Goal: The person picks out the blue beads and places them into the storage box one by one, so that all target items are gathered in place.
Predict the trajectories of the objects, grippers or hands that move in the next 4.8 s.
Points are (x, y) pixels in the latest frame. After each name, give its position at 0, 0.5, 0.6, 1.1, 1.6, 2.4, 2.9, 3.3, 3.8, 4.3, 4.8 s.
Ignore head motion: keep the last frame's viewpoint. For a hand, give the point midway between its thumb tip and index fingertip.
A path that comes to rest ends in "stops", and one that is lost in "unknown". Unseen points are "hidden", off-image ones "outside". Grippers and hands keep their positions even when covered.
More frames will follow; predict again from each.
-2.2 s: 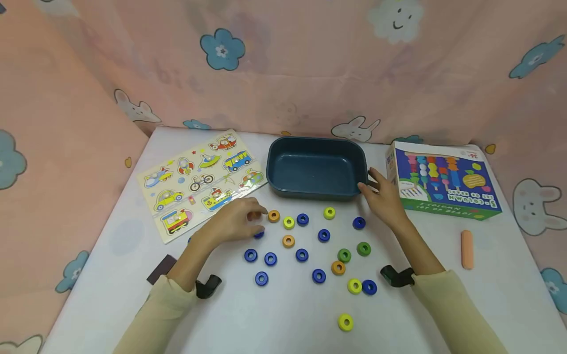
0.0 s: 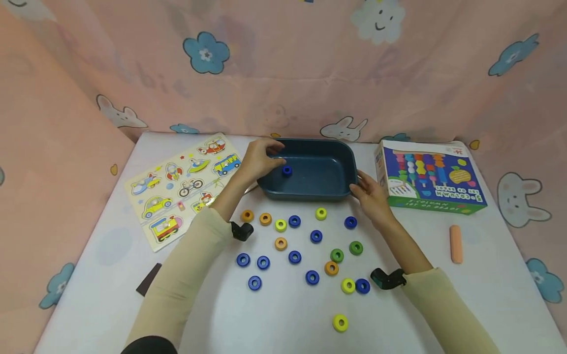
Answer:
blue ring bead: (243, 260) (243, 260) (243, 260) (243, 259) (243, 266) (267, 181) (287, 177) (316, 191) stops
left hand: (286, 154) (270, 176) (265, 187) (248, 257) (245, 268) (270, 182) (285, 168) (281, 174) (271, 224) (264, 266) (270, 269)

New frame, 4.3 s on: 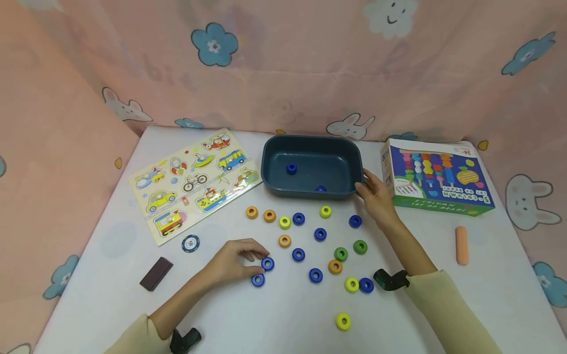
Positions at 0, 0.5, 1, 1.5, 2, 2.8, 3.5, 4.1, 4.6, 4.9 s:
blue ring bead: (268, 264) (268, 264) (272, 242) (289, 182) (296, 176) (302, 175) stops
blue ring bead: (258, 279) (258, 279) (258, 279) (258, 279) (258, 279) (258, 279) (259, 288) (259, 256) (278, 200) (289, 175)
left hand: (268, 263) (274, 266) (277, 244) (294, 183) (300, 163) (275, 230) (263, 292) (262, 258) (278, 201) (290, 174)

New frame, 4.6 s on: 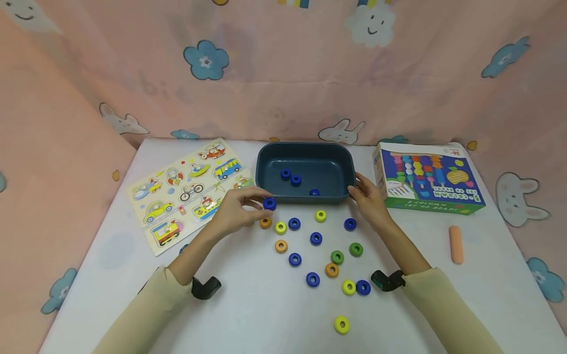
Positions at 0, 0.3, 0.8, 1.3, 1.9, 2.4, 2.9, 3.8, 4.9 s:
blue ring bead: (269, 204) (279, 179) (288, 184) (274, 190) stops
blue ring bead: (295, 260) (295, 260) (295, 260) (295, 260) (295, 261) (294, 257) (285, 201) (295, 192) (295, 192)
orange ring bead: (281, 246) (281, 246) (281, 246) (281, 246) (281, 257) stops
left hand: (272, 206) (283, 179) (286, 177) (294, 219) (300, 266) (300, 261) (291, 205) (291, 173) (300, 227)

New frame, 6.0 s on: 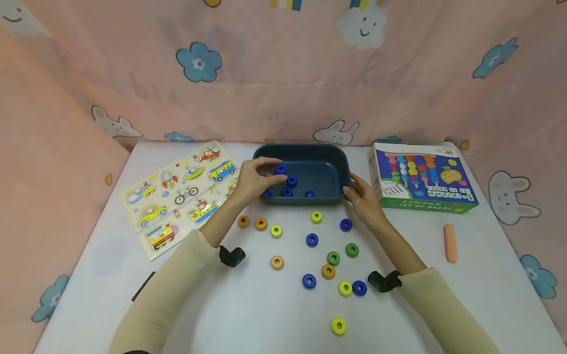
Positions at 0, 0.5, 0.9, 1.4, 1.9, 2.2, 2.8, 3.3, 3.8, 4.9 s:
blue ring bead: (281, 169) (266, 185) stops
blue ring bead: (346, 225) (346, 225) (346, 225) (346, 225) (342, 224) (341, 203) (318, 164) (334, 179) stops
blue ring bead: (312, 240) (312, 240) (312, 240) (312, 240) (312, 240) (312, 240) (312, 240) (312, 240) (312, 239) (317, 204)
left hand: (285, 170) (280, 165) (256, 164) (255, 167) stops
right hand: (349, 179) (349, 179) (349, 186) (348, 223) (345, 225) (343, 203) (324, 163) (332, 181) (315, 236) (317, 206)

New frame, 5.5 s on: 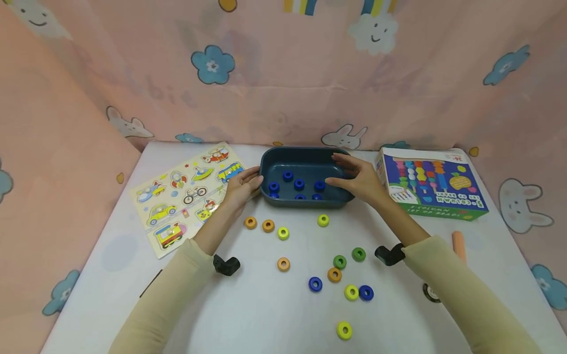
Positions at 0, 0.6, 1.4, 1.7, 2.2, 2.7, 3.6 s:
blue ring bead: (315, 284) (315, 284) (316, 280) (318, 253) (320, 178) (308, 189) (308, 189)
right hand: (332, 166) (328, 245) (317, 283) (319, 255) (321, 180) (325, 169) (369, 268)

